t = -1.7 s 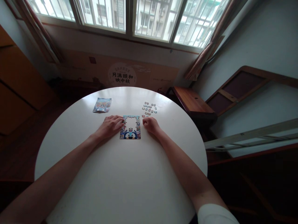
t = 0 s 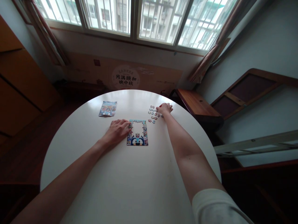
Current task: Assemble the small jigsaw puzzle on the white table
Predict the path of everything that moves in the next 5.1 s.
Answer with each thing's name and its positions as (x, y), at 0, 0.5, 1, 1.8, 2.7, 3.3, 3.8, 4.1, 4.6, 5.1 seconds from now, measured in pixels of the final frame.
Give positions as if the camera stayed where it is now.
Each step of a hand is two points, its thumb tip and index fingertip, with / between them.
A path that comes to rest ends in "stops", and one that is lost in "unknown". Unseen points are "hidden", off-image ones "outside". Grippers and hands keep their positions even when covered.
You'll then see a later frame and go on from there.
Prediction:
small jigsaw piece: (157, 109) (157, 109) (157, 108) (138, 124) (138, 126) (142, 124) (139, 127) (138, 130) stops
right hand: (157, 108)/(159, 108) (157, 108)/(159, 108) (157, 109)/(157, 108) (139, 124)/(138, 124) (140, 127)/(139, 127) (144, 125)/(139, 121) (141, 126)/(141, 127) (139, 130)/(137, 130) (137, 131)/(137, 133) (138, 131)/(136, 130)

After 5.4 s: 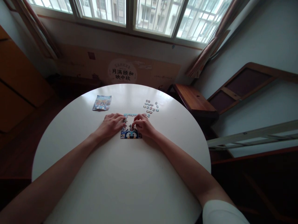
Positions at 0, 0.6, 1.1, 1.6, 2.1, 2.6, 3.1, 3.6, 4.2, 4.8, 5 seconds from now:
right hand: (137, 124)/(132, 128) (142, 122)/(138, 126) (165, 112)/(160, 112) (169, 112)/(167, 110) (168, 112)/(167, 110) (168, 112)/(167, 110) (165, 111)/(162, 108) (152, 114)/(150, 113) (153, 113)/(153, 113) (153, 113)/(153, 112) (151, 111)/(149, 110)

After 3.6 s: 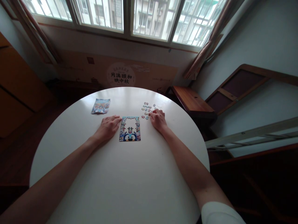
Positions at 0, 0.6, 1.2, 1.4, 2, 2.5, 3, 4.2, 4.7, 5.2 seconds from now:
small jigsaw piece: (149, 114) (151, 114) (152, 114) (149, 111) (130, 120) (130, 124) stops
right hand: (151, 116)/(149, 115) (151, 115)/(151, 115) (151, 116)/(151, 114) (150, 113)/(148, 112) (130, 122)/(129, 122) (130, 125)/(129, 125) (131, 125)/(129, 125) (135, 125)/(130, 127) (133, 125)/(131, 126) (149, 113)/(148, 111)

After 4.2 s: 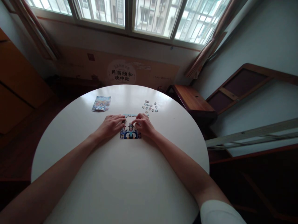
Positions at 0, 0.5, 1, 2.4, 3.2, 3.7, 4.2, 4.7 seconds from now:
small jigsaw piece: (150, 109) (150, 109) (150, 109) (152, 112) (137, 118) (134, 119) (132, 122) (132, 122)
right hand: (136, 123)/(131, 125) (134, 123)/(131, 124) (150, 112)/(149, 109) (152, 113)/(153, 112) (137, 118)/(135, 118) (135, 119)/(132, 119) (133, 122)/(132, 123) (133, 123)/(131, 123)

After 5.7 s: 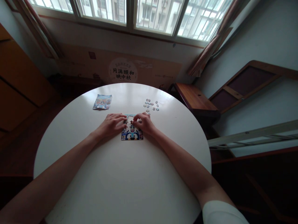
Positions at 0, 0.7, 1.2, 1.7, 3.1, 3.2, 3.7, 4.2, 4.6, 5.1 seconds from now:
right hand: (133, 122)/(133, 121) (136, 119)/(132, 116) (132, 120)/(132, 120) (133, 121)/(132, 121) (144, 114)/(139, 114) (142, 116)/(137, 117) (140, 117)/(135, 115) stops

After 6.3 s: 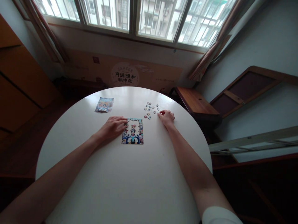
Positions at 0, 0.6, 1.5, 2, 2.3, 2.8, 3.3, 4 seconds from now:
small jigsaw piece: (158, 113) (137, 117) (135, 120) (134, 125) stops
right hand: (159, 114)/(159, 114) (139, 117)/(137, 116) (138, 121)/(133, 120) (135, 125)/(132, 126) (135, 125)/(132, 126) (137, 123)/(133, 125) stops

